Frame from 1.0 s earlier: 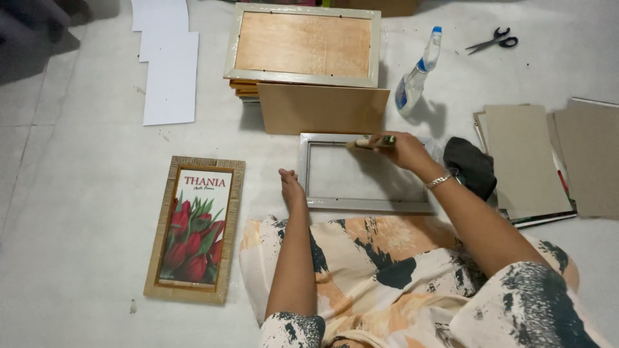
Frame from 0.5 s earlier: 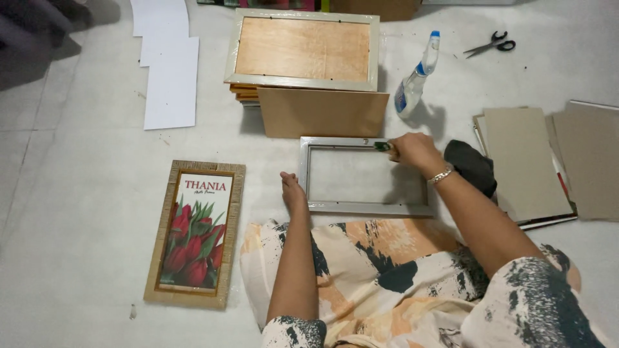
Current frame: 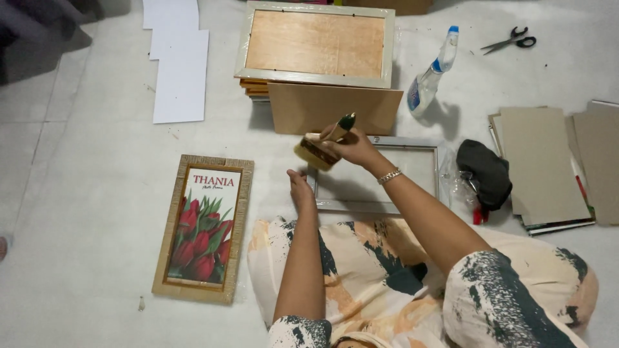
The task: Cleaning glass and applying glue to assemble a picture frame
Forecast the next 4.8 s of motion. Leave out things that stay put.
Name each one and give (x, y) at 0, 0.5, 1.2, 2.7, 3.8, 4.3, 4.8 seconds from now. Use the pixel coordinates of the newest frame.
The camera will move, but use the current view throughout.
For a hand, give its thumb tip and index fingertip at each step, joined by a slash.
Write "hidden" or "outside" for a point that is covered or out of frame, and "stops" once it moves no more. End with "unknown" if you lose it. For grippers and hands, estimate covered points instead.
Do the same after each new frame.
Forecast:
wide paintbrush with green-tipped handle: (324, 145) (334, 147) (414, 143) (413, 127) (418, 130) (375, 128) (342, 129)
right hand: (323, 148)/(322, 142) (331, 154)/(339, 150) (407, 146)/(412, 140) (403, 136)/(411, 133) (408, 139)/(414, 133) (371, 140)/(373, 133) (337, 140)/(341, 132)

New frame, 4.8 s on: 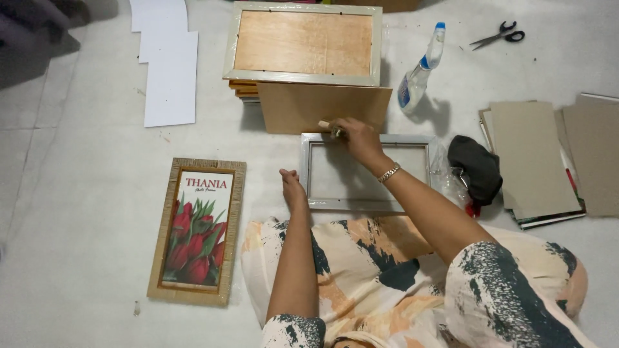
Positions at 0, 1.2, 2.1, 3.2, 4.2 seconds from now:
wide paintbrush with green-tipped handle: (334, 130) (360, 161) (436, 174) (430, 132) (360, 160)
right hand: (329, 140)/(332, 132) (352, 162)/(361, 166) (433, 175)/(439, 170) (420, 144)/(423, 134) (360, 154)/(367, 150)

